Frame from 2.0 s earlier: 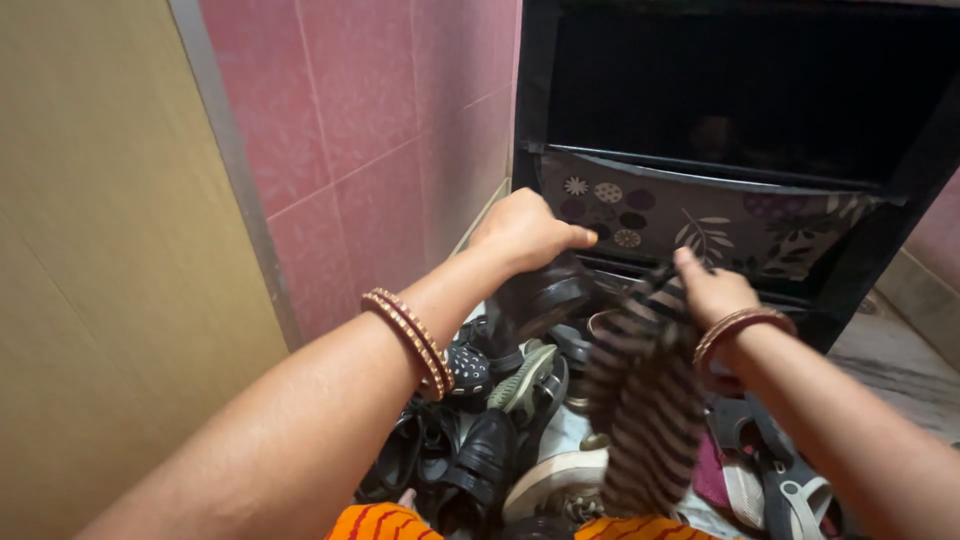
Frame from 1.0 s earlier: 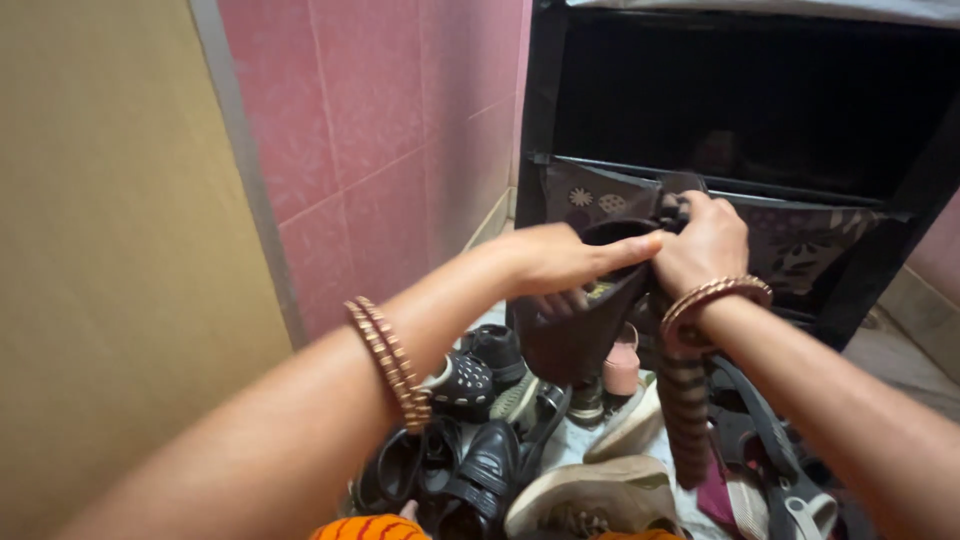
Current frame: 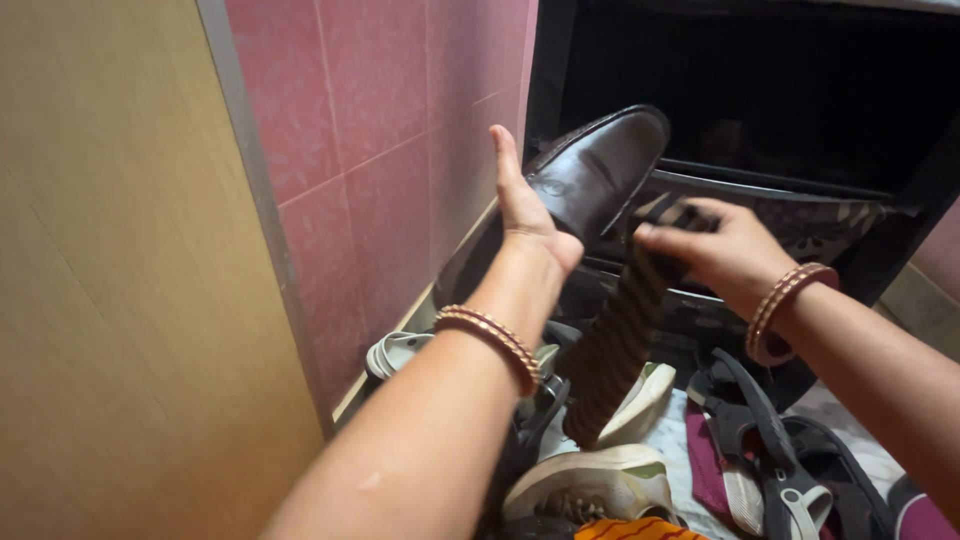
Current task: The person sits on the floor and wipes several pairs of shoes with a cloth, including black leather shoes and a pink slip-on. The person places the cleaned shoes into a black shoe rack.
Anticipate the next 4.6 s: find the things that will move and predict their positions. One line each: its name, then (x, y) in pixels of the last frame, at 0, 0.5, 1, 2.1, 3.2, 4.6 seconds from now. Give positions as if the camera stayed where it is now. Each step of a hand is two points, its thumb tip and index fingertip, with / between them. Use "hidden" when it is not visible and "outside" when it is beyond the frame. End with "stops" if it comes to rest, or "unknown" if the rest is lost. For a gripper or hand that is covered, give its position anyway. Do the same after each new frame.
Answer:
dark brown leather loafer: (558, 202) (562, 235) (569, 237) (552, 234) (592, 123) (656, 79)
brown and black striped cloth: (630, 322) (602, 304) (665, 305) (617, 286) hidden hidden
left hand: (487, 127)/(555, 145) (517, 127)/(615, 150) (558, 117)/(699, 172) (487, 126)/(587, 170) (525, 38)/(561, 79) (671, 159)/(629, 122)
right hand: (643, 233)/(648, 221) (591, 186)/(586, 156) (644, 149)/(645, 140) (623, 255)/(594, 216) (589, 252)/(625, 203) (676, 106)/(654, 122)

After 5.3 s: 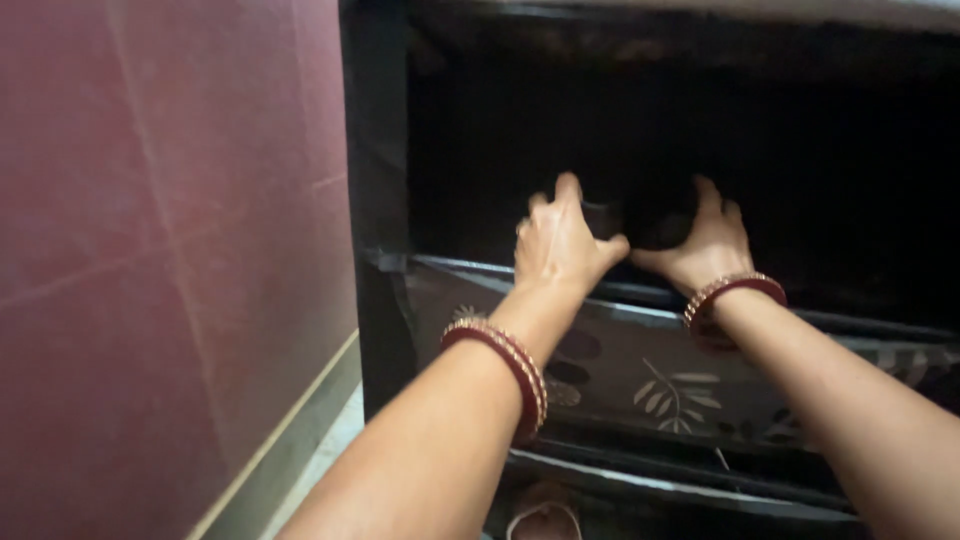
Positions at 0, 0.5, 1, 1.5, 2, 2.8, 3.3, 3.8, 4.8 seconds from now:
second dark brown leather loafer: (667, 213) (669, 223) (684, 225) (684, 225) (684, 225) (680, 204) (666, 213) (677, 220) (672, 222)
left hand: (620, 245)/(569, 185) (620, 253)/(555, 171) (630, 253)/(544, 160) (582, 297)/(528, 279) (570, 308)/(519, 292) (630, 238)/(566, 186) (629, 255)/(554, 172) (617, 243)/(563, 178) (624, 244)/(569, 188)
right hand: (628, 256)/(707, 172) (625, 256)/(707, 176) (630, 291)/(686, 276) (629, 304)/(673, 302) (626, 312)/(668, 308) (639, 241)/(694, 181) (637, 246)/(676, 199) (643, 245)/(689, 209) (654, 244)/(664, 192)

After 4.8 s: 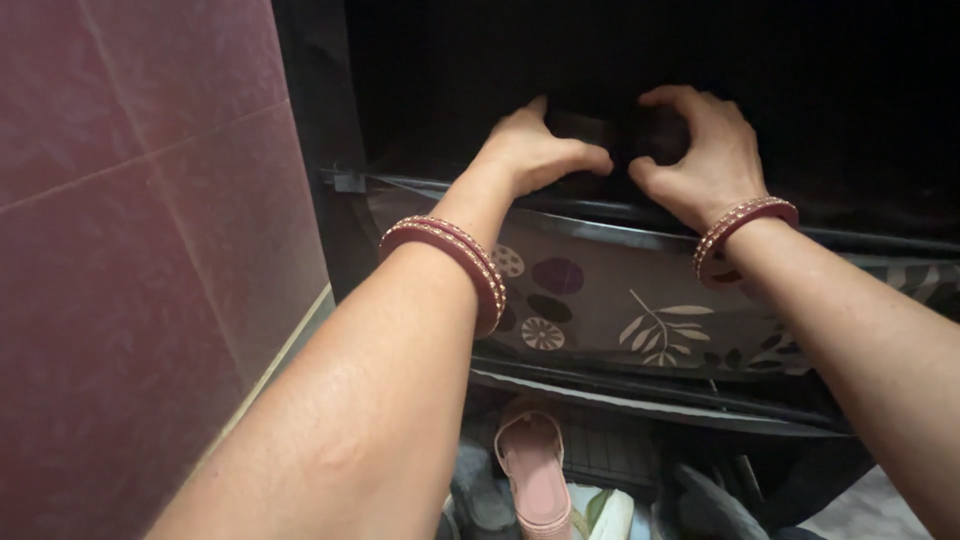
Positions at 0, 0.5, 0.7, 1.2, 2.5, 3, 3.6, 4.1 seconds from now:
dark brown leather loafer: (578, 127) (587, 140) (582, 136) (582, 133) (605, 142) (605, 164) stops
second dark brown leather loafer: (660, 135) (659, 141) (660, 136) (666, 133) (687, 155) stops
left hand: (605, 168)/(541, 107) (597, 180)/(559, 155) (610, 174)/(543, 117) (615, 142)/(548, 103) (598, 188)/(561, 80) (618, 331)/(580, 217) outside outside
right hand: (641, 166)/(651, 101) (644, 168)/(658, 107) (640, 159)/(667, 93) (646, 159)/(668, 108) (661, 140)/(706, 64) (752, 354)/(726, 279) outside outside

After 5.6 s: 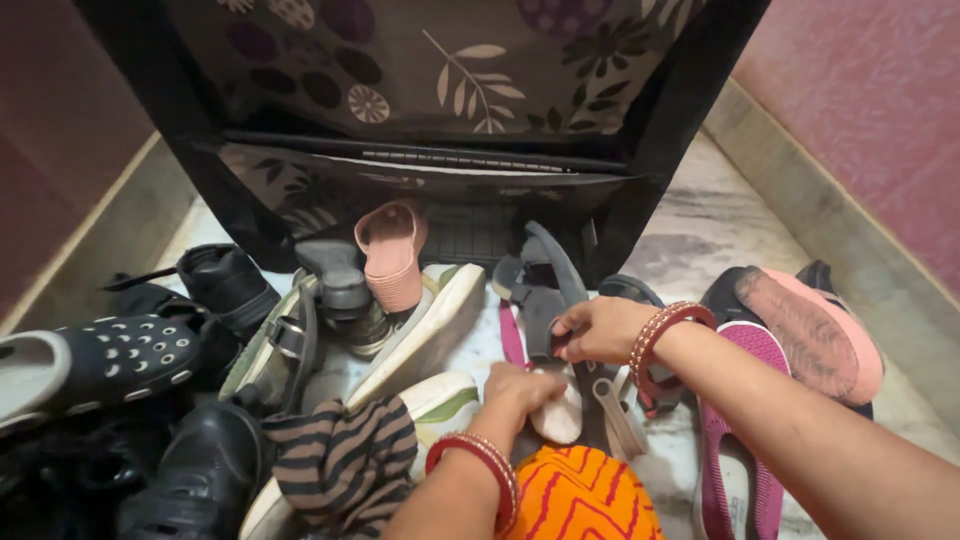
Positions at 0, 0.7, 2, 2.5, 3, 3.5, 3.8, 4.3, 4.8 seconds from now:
brown and black striped cloth: (342, 462) (342, 462) (342, 462) (342, 462) (342, 462) (401, 500) (413, 487) (439, 518) (35, 332)
pink slip-on shoe with white sole: (540, 382) (524, 423) outside outside outside outside outside outside outside
left hand: (561, 388)/(529, 387) (549, 305)/(531, 323) outside/(9, 492) outside outside outside outside outside outside
right hand: (563, 355)/(561, 335) (547, 304)/(551, 317) outside (194, 504)/(271, 413) outside/(364, 485) outside outside/(367, 509) (398, 477)/(402, 469) outside

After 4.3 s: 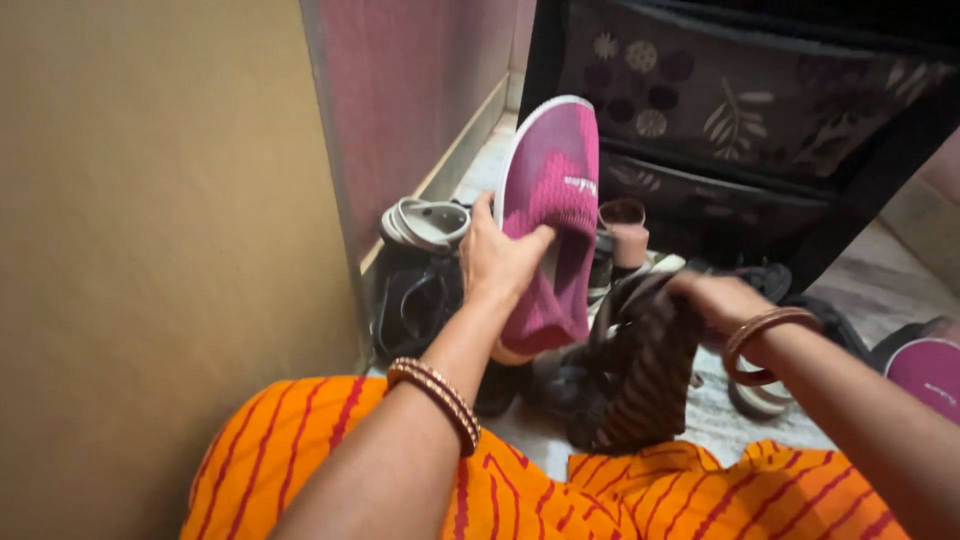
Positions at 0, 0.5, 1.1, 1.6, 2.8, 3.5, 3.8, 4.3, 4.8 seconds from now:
brown and black striped cloth: (648, 368) (607, 148) (648, 143) (576, 310) (530, 240) (549, 281) (534, 276) (540, 312) (599, 224)
pink slip-on shoe with white sole: (549, 225) (563, 231) (576, 212) (488, 178) (457, 190) (512, 181) (499, 183) (534, 188) (575, 209)
left hand: (544, 232)/(495, 196) (559, 217)/(516, 192) (549, 200)/(529, 170) (466, 174)/(435, 182) (432, 165)/(487, 189) (483, 162)/(541, 181) (464, 158)/(515, 163) (496, 166)/(560, 172) (556, 184)/(555, 177)
right hand: (677, 290)/(666, 300) (559, 191)/(582, 153) (620, 77)/(642, 74) (564, 177)/(537, 195) (511, 220)/(524, 187) (511, 136)/(512, 120) (507, 200)/(505, 190) (534, 220)/(535, 173) (611, 55)/(618, 40)

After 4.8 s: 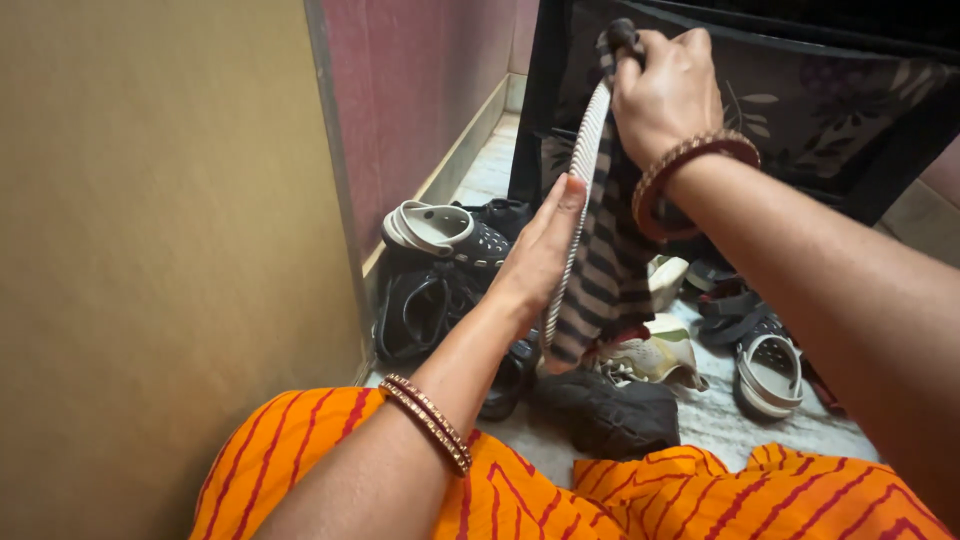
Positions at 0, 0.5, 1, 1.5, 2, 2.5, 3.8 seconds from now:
brown and black striped cloth: (612, 225) (587, 264) (637, 229) (625, 217) (599, 204) (641, 178) (553, 232)
pink slip-on shoe with white sole: (588, 210) (572, 219) (599, 192) (588, 167) (493, 150) (465, 206) (479, 221)
left hand: (571, 185)/(566, 177) (568, 176)/(558, 170) (592, 188)/(555, 150) (589, 173)/(555, 131) (447, 128)/(530, 121) (428, 161)/(476, 175) (467, 168)/(522, 181)
right hand: (625, 51)/(632, 36) (593, 162)/(586, 109) (657, 83)/(655, 82) (659, 25)/(665, 5) (612, 126)/(583, 144) (712, 91)/(693, 103) (563, 203)/(569, 155)

